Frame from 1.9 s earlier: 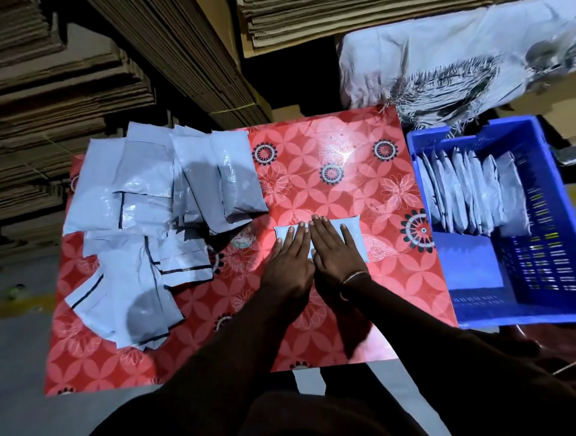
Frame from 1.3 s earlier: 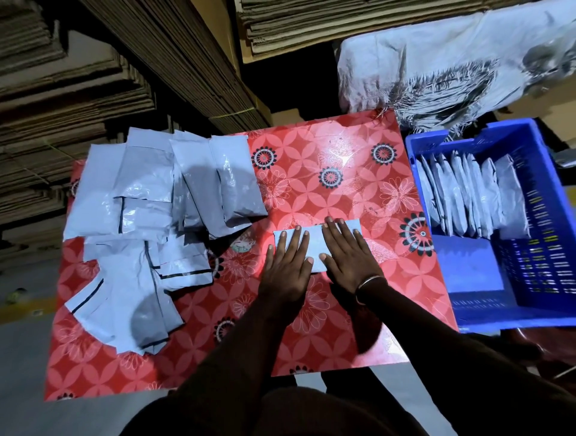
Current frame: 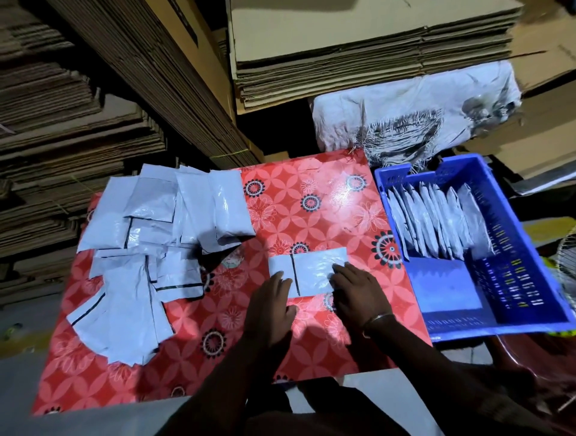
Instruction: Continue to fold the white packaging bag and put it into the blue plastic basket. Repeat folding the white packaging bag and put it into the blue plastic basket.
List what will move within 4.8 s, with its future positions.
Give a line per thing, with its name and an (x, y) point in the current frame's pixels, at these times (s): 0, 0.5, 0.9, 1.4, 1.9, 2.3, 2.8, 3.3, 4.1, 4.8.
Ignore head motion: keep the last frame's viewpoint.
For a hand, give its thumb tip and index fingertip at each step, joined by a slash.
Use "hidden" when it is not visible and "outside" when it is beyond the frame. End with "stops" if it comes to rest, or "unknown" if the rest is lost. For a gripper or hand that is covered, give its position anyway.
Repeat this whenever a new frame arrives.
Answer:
white packaging bag: (309, 272) (309, 270) (309, 268) (309, 274) (307, 274) (308, 280) (320, 287) (421, 266) (412, 277) hidden
left hand: (293, 310)/(288, 285) (305, 278)/(299, 261) (304, 282)/(301, 260) (292, 292)/(284, 265) (277, 289)/(268, 272) (288, 301)/(281, 272) (309, 304)/(304, 291) (422, 293)/(418, 279) (429, 282)/(438, 276) (384, 275)/(388, 277)
right hand: (339, 297)/(333, 283) (307, 280)/(308, 255) (309, 280)/(307, 255) (321, 289)/(328, 255) (339, 297)/(347, 271) (313, 304)/(321, 286) (325, 288)/(338, 300) (424, 265)/(424, 253) (407, 280)/(401, 275) (408, 241)/(396, 244)

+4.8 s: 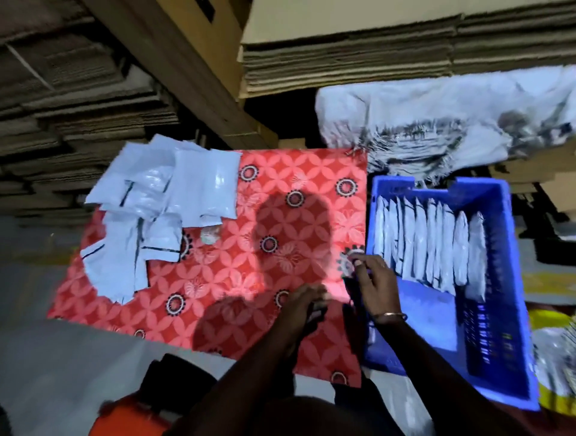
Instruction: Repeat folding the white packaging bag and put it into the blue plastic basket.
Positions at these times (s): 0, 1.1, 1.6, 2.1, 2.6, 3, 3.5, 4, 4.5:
white packaging bag: (120, 258) (118, 262) (115, 266) (221, 270) (252, 265) (259, 266) (261, 265) (260, 265) (257, 274)
left hand: (321, 289)/(327, 291) (100, 297)/(99, 292) (89, 304)/(91, 295) (176, 285)/(188, 272) (224, 266)/(231, 248) (251, 274)/(259, 252) (247, 272)/(259, 255) (234, 271)/(233, 245) (234, 281)/(232, 257)
right hand: (359, 262)/(350, 260) (118, 257)/(118, 250) (103, 267)/(113, 262) (224, 300)/(221, 283) (255, 280)/(265, 259) (256, 282)/(269, 257) (253, 276)/(271, 250) (260, 279)/(273, 252) (276, 278)/(283, 250)

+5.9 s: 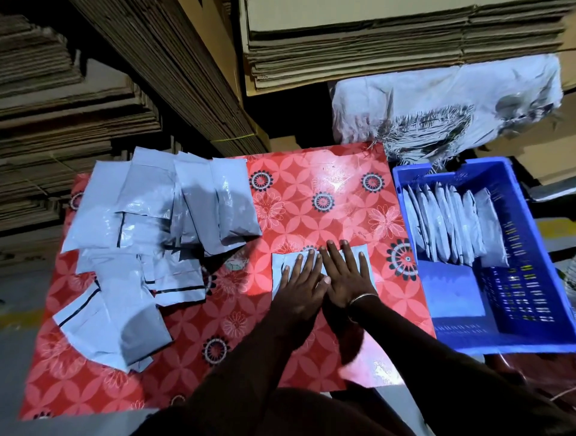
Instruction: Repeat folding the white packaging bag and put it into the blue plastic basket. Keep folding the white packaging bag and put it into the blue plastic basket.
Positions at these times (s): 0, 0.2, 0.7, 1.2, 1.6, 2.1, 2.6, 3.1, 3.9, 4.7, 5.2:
white packaging bag: (321, 272) (321, 274) (319, 273) (320, 270) (322, 270) (326, 294) (358, 299) (434, 310) (415, 291) (417, 290) (419, 275)
left hand: (323, 281)/(319, 257) (322, 280)/(317, 256) (319, 284)/(319, 258) (297, 289)/(284, 260) (318, 277)/(309, 246) (331, 302)/(317, 287) (379, 304)/(364, 300) (457, 354)/(451, 312) (457, 291)/(450, 292) (432, 272)/(428, 275) (389, 315)/(393, 313)
right hand: (327, 278)/(326, 247) (325, 277)/(325, 247) (322, 275)/(325, 246) (353, 287)/(362, 254) (362, 297)/(365, 265) (348, 313)/(352, 279) (375, 305)/(379, 278) (454, 306)/(453, 292) (424, 286)/(423, 275) (430, 281)/(429, 276) (419, 288)/(405, 284)

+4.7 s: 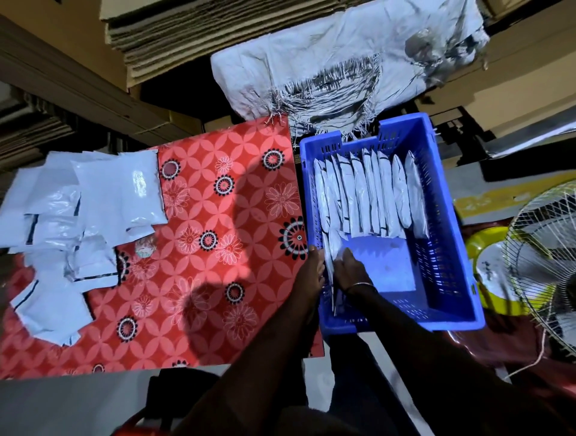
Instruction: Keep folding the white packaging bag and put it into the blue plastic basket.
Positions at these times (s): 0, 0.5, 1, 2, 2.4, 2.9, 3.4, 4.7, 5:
white packaging bag: (38, 312) (38, 312) (38, 312) (45, 325) outside (87, 283) (223, 277) stops
left hand: (313, 251)/(323, 254) (243, 298)/(247, 296) (103, 344)/(110, 337) (46, 355)/(44, 341) outside (58, 315)/(59, 295) (191, 303)/(191, 272) (211, 275)/(202, 254) (211, 274)/(203, 252)
right hand: (338, 259)/(345, 253) (269, 271)/(263, 267) (132, 320)/(135, 316) (32, 305)/(25, 293) outside (96, 283)/(109, 276) (247, 296)/(258, 265) (225, 269)/(226, 243) (225, 268)/(226, 243)

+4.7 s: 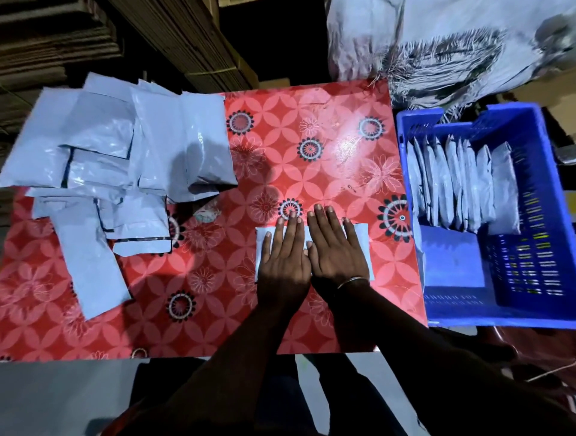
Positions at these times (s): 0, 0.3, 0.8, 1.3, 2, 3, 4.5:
white packaging bag: (313, 253) (314, 252) (316, 256) (322, 258) (324, 277) (318, 264) (316, 250)
left hand: (302, 248)/(295, 222) (302, 247)/(295, 221) (302, 249)/(294, 220) (297, 258)/(277, 225) (294, 287)/(279, 248) (294, 293)/(291, 258) (310, 253)/(307, 223)
right hand: (315, 243)/(316, 213) (313, 242)/(315, 214) (314, 243)/(314, 214) (339, 249)/(352, 217) (363, 278)/(367, 256) (364, 281)/(365, 270) (321, 251)/(320, 220)

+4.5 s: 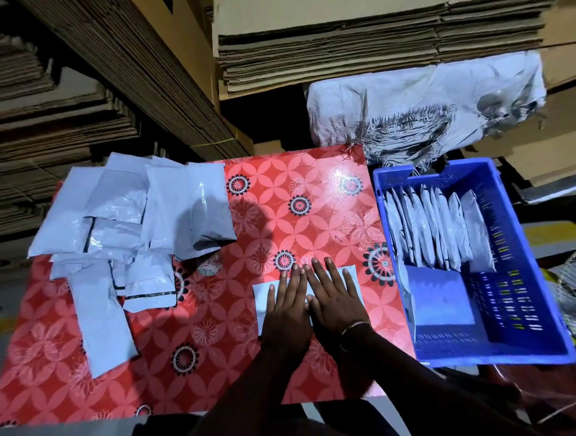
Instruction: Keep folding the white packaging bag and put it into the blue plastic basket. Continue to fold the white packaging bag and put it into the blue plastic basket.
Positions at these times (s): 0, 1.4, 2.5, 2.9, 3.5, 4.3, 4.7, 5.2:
white packaging bag: (308, 299) (319, 318) (419, 333) (461, 336) (431, 291) (436, 301) (438, 311) hidden
left hand: (304, 301)/(299, 273) (308, 321)/(298, 290) (410, 341)/(413, 325) (464, 341)/(460, 315) (431, 312)/(430, 287) (429, 305)/(424, 298) (291, 351)/(292, 346) (83, 375)/(86, 363)
right hand: (314, 298)/(312, 269) (351, 325)/(346, 297) (416, 305)/(425, 284) (457, 292)/(460, 276) (419, 279)/(415, 271) (426, 273)/(417, 270) (316, 302)/(312, 301) (135, 357)/(141, 340)

